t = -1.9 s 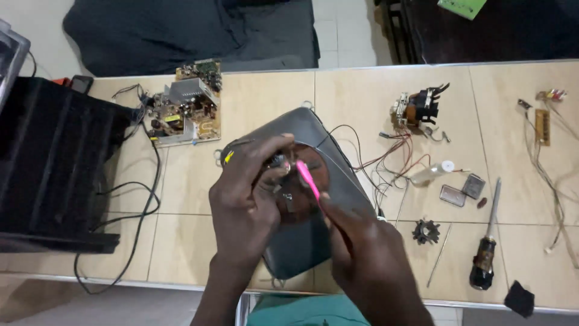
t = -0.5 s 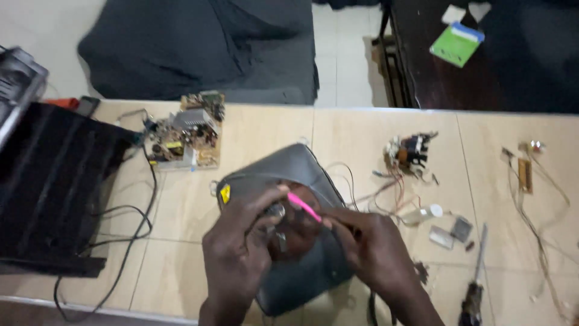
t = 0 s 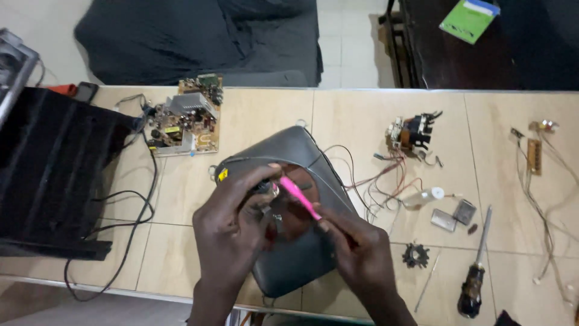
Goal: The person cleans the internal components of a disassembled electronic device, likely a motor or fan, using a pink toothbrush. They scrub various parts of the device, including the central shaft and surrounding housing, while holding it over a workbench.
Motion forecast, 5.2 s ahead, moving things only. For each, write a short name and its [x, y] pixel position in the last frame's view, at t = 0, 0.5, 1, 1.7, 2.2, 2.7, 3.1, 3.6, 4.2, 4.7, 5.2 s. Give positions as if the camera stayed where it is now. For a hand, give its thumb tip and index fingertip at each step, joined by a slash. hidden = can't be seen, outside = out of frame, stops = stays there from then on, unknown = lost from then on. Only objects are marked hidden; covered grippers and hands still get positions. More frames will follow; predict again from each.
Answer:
pink toothbrush: [312, 211] [332, 224] [318, 230] [313, 227] [324, 219] [324, 226] [341, 226] [327, 224] [295, 235] [290, 236] [286, 238]
grey CRT picture tube: [285, 210] [283, 217] [275, 219] [267, 216] [270, 222] [280, 226] [283, 223] [291, 221] [286, 224] [284, 228] [283, 228]
left hand: [261, 191]/[275, 172] [264, 192]/[277, 176] [262, 193]/[273, 179] [245, 197]/[268, 184] [254, 196]/[270, 185] [253, 197]/[274, 182] [261, 203]/[272, 187] [265, 200]/[279, 184] [267, 202]/[279, 184] [267, 203]/[278, 187] [262, 211]/[274, 190]
right hand: [323, 227]/[316, 207] [337, 237]/[332, 220] [318, 244]/[315, 227] [314, 244]/[310, 228] [325, 225]/[321, 207] [335, 228]/[327, 215] [347, 225]/[341, 209] [332, 245]/[323, 221] [298, 227]/[293, 242] [291, 226]/[287, 191] [289, 242]/[288, 218]

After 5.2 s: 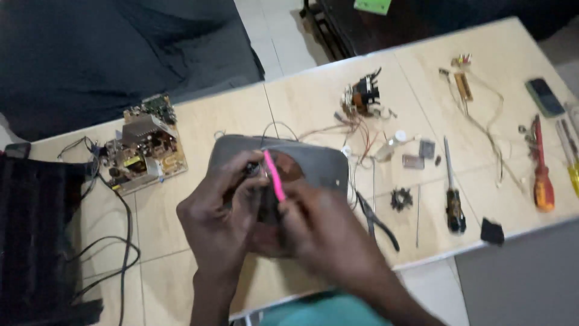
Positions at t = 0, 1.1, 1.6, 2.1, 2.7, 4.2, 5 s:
pink toothbrush: [280, 197] [292, 202] [357, 187] [254, 245] [226, 192] [260, 157] [260, 155]
grey CRT picture tube: [274, 195] [283, 192] [287, 188] [287, 188] [287, 188] [272, 172] [281, 177]
thin metal rod: [418, 216] [418, 216] [420, 210] [422, 205] [453, 215] [322, 111] [327, 114]
left hand: [251, 169]/[255, 150] [262, 160]/[262, 147] [247, 196]/[218, 177] [269, 225]/[287, 228] [274, 198]/[237, 158] [279, 158]/[269, 132] [278, 160]/[271, 135]
right hand: [284, 197]/[276, 181] [301, 215]/[281, 192] [356, 215]/[364, 207] [413, 210]/[421, 212] [450, 223]/[448, 214] [296, 136]/[301, 134] [298, 134]/[303, 136]

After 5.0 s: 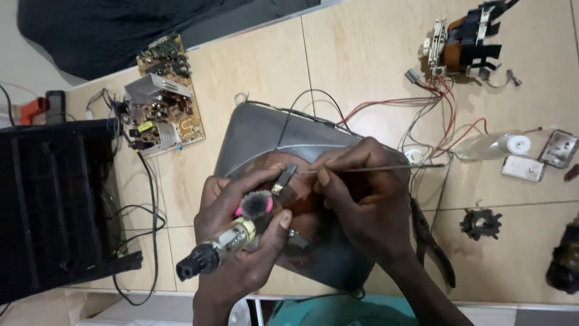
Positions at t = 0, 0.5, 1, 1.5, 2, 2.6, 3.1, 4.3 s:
pink toothbrush: [254, 208] [253, 216] [247, 216] [247, 206] [171, 224] [182, 278] [251, 317] [285, 297]
grey CRT picture tube: [303, 199] [306, 201] [305, 202] [303, 193] [298, 195] [298, 195] [298, 195] [278, 212]
thin metal rod: [373, 168] [373, 192] [374, 195] [373, 207] [458, 209] [454, 242] [439, 260] [439, 260]
left hand: [283, 214]/[277, 171] [297, 223]/[278, 187] [296, 225]/[276, 187] [295, 234]/[276, 185] [186, 227]/[201, 198] [194, 278]/[193, 255] outside/[264, 308] [210, 299]/[154, 255]
right hand: [324, 169]/[332, 172] [321, 190]/[337, 189] [320, 194]/[336, 194] [317, 207]/[328, 211] [419, 239]/[415, 221] [459, 272]/[463, 255] outside/[328, 316] [297, 322]/[289, 310]

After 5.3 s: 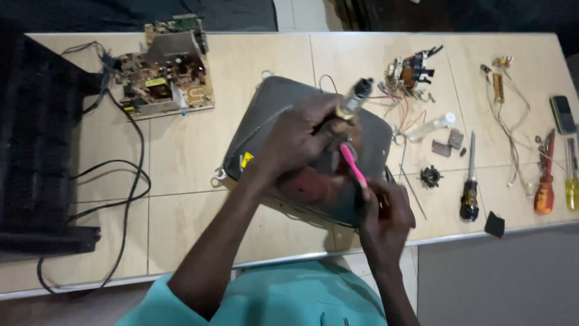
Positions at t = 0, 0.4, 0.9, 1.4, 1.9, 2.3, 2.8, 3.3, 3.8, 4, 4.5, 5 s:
pink toothbrush: [361, 179] [405, 177] [398, 145] [398, 148] [370, 184] [366, 183] [356, 162] [350, 163] [320, 193] [326, 174] [331, 162] [332, 168]
grey CRT picture tube: [310, 151] [315, 151] [323, 149] [339, 147] [343, 147] [334, 148] [326, 147] [316, 145] [303, 148] [307, 146] [305, 149] [305, 151]
left hand: [350, 127]/[351, 108] [353, 128]/[351, 105] [356, 130]/[341, 87] [330, 164]/[319, 148] [346, 109]/[353, 97] [339, 112]/[347, 102] [339, 108]/[351, 102] [303, 102]/[345, 103] [247, 110]/[301, 95] [226, 137]/[235, 116] [286, 194]/[233, 149] [284, 195]/[234, 153]
right hand: [369, 190]/[367, 184] [372, 182]/[380, 170] [370, 156]/[377, 148] [375, 159]/[383, 145] [373, 184]/[376, 178] [368, 182]/[370, 177] [362, 170]/[365, 168] [362, 178]/[361, 172] [347, 196]/[334, 192] [346, 187]/[334, 179] [350, 182]/[334, 169] [345, 184]/[329, 173]

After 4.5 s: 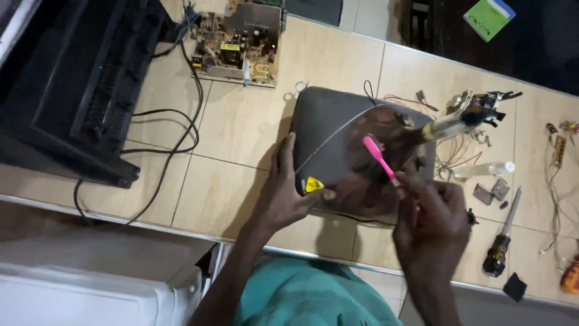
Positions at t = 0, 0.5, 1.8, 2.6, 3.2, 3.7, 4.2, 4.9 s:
pink toothbrush: [393, 177] [394, 183] [430, 223] [442, 185] [447, 184] [464, 188] [465, 186] [472, 183]
grey CRT picture tube: [365, 156] [365, 158] [389, 159] [419, 166] [420, 166] [410, 171] [494, 182] [515, 184]
left hand: [334, 194]/[292, 134] [332, 194]/[292, 139] [330, 159]/[314, 126] [430, 155]/[427, 124] [416, 154]/[420, 126] [398, 152]/[410, 120] [484, 147]/[475, 113] [498, 136]/[487, 122]
right hand: [405, 203]/[394, 185] [401, 203]/[390, 187] [429, 241]/[430, 224] [450, 200]/[438, 179] [454, 201]/[438, 179] [476, 199]/[453, 172] [477, 203]/[456, 174] [481, 200]/[457, 180]

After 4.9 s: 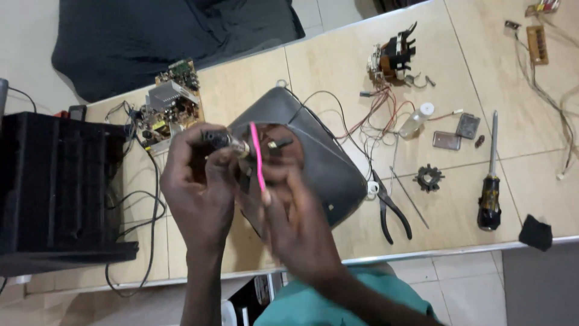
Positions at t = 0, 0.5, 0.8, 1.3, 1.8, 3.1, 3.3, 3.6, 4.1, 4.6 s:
pink toothbrush: [261, 181] [276, 180] [284, 196] [285, 191] [322, 174] [292, 169] [267, 161] [276, 163] [278, 160] [276, 182]
grey CRT picture tube: [285, 169] [287, 166] [287, 173] [291, 175] [284, 173] [218, 196] [223, 192] [212, 201] [209, 198] [196, 208]
left hand: [220, 145]/[219, 134] [225, 141]/[223, 132] [222, 149]/[221, 134] [230, 143]/[221, 133] [231, 140]/[223, 132] [217, 147]/[221, 136] [221, 150]/[224, 130] [215, 157]/[222, 139] [208, 155]/[223, 133] [214, 160]/[213, 148]
right hand: [264, 196]/[256, 182] [276, 198]/[265, 186] [289, 209]/[277, 195] [290, 208]/[279, 187] [331, 188]/[321, 172] [315, 172]/[290, 164] [287, 166]/[270, 159] [306, 170]/[272, 161] [317, 173]/[276, 158] [303, 194]/[270, 181]

